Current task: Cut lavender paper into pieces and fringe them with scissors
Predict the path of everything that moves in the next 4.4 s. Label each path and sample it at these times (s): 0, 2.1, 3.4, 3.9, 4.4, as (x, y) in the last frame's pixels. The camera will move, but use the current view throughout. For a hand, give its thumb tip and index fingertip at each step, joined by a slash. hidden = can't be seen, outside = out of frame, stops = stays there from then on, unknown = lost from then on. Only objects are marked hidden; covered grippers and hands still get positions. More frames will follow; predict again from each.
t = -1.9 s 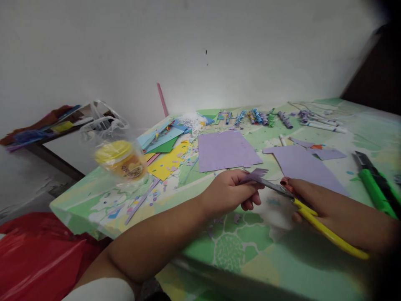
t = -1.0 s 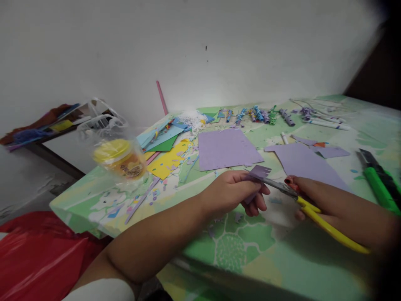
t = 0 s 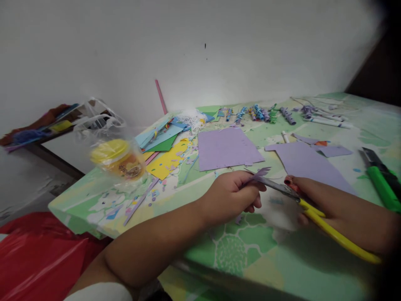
fringed lavender paper strip: (256, 177) (263, 184) (255, 174) (258, 176) (259, 177)
left hand: (258, 190)/(263, 193) (274, 196)/(270, 209) (258, 187)/(262, 192) (259, 191)/(262, 197) (265, 189)/(265, 197)

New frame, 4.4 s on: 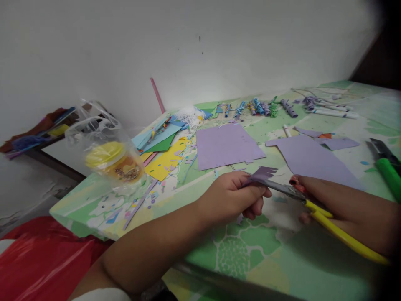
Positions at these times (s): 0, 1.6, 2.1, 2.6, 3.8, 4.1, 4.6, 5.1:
left hand: (266, 189)/(268, 197) (261, 186)/(261, 192) (262, 188)/(269, 194) (263, 191)/(267, 200) (265, 193)/(267, 198) (263, 195)/(266, 199) (262, 194)/(266, 202) (260, 186)/(267, 199)

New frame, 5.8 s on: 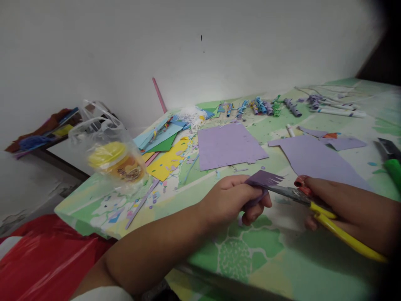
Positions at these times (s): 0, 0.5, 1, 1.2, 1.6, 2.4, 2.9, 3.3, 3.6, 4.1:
yellow-handled scissors: (315, 207) (314, 204) (315, 200) (313, 202) (314, 206) (319, 205) (322, 203) (322, 200) (324, 198) (316, 199)
fringed lavender paper strip: (261, 181) (260, 180) (252, 170) (254, 172) (257, 176) (260, 178) (261, 176) (252, 173) (247, 168) (250, 164)
left hand: (262, 192)/(267, 205) (263, 194)/(268, 205) (261, 178)/(262, 189) (264, 181)/(264, 194) (261, 190)/(265, 195) (274, 186)/(271, 202) (274, 188)/(274, 204) (257, 186)/(268, 190) (251, 179)/(255, 174) (262, 171)/(255, 177)
right hand: (297, 219)/(295, 205) (297, 214)/(297, 198) (298, 209)/(294, 191) (296, 210)/(293, 192) (298, 219)/(292, 202) (302, 217)/(298, 199) (301, 212)/(304, 200) (305, 208)/(300, 198) (308, 209)/(295, 193) (303, 209)/(295, 197)

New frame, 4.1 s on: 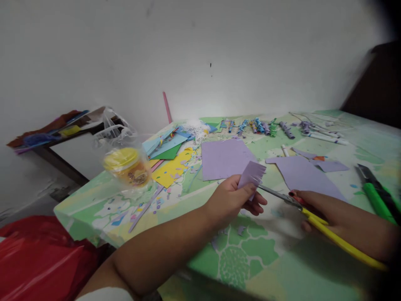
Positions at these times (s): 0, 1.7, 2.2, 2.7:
fringed lavender paper strip: (251, 177) (255, 182) (258, 186) (257, 182)
left hand: (261, 183)/(255, 189) (263, 191)/(264, 200) (263, 190)/(265, 203) (252, 188)/(253, 196)

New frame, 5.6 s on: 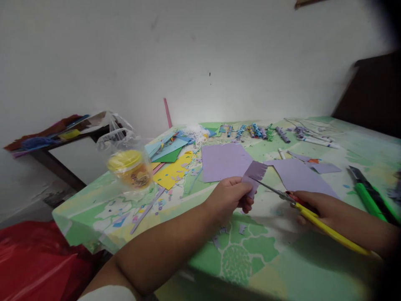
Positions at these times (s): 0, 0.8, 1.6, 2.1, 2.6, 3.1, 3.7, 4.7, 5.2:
yellow-handled scissors: (300, 207) (303, 212) (303, 217) (303, 218) (301, 217) (297, 217) (296, 216) hidden hidden
fringed lavender paper strip: (253, 177) (248, 175) (256, 187) (257, 188) (257, 185) (255, 186) (256, 183) (251, 184) (257, 192)
left hand: (252, 188)/(252, 195) (251, 181)/(247, 190) (261, 194)/(256, 203) (259, 193)/(258, 204) (259, 192)/(252, 204) (253, 191)/(248, 203) (252, 193)/(244, 198) (257, 192)/(253, 194) (260, 204)/(257, 204)
right hand: (291, 217)/(294, 218) (294, 222)/(286, 219) (294, 227)/(285, 213) (292, 227)/(284, 215) (292, 226)/(285, 218) (285, 222)/(285, 219) (284, 222)/(287, 222) unknown

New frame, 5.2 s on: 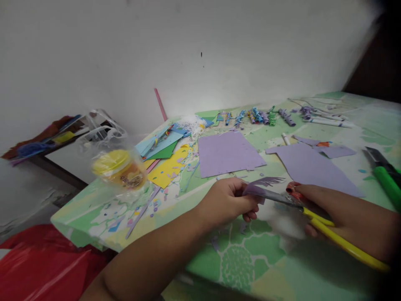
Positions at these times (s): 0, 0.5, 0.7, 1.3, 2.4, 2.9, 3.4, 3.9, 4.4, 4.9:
yellow-handled scissors: hidden (309, 214) (309, 215) (311, 210) hidden hidden (311, 209) (309, 208) (312, 192) (315, 178)
fringed lavender paper strip: (258, 189) (256, 193) (254, 194) (262, 183) (262, 182) (265, 184) (260, 179) (251, 173) (253, 176) (245, 172)
left hand: (262, 203)/(258, 203) (257, 207)/(260, 205) (258, 210)/(259, 207) (251, 197)/(251, 204) (255, 191)/(253, 203) (256, 193)/(249, 207) (252, 189)/(251, 200) (251, 187)/(250, 194) (252, 187)/(248, 193) (244, 185)/(244, 170)

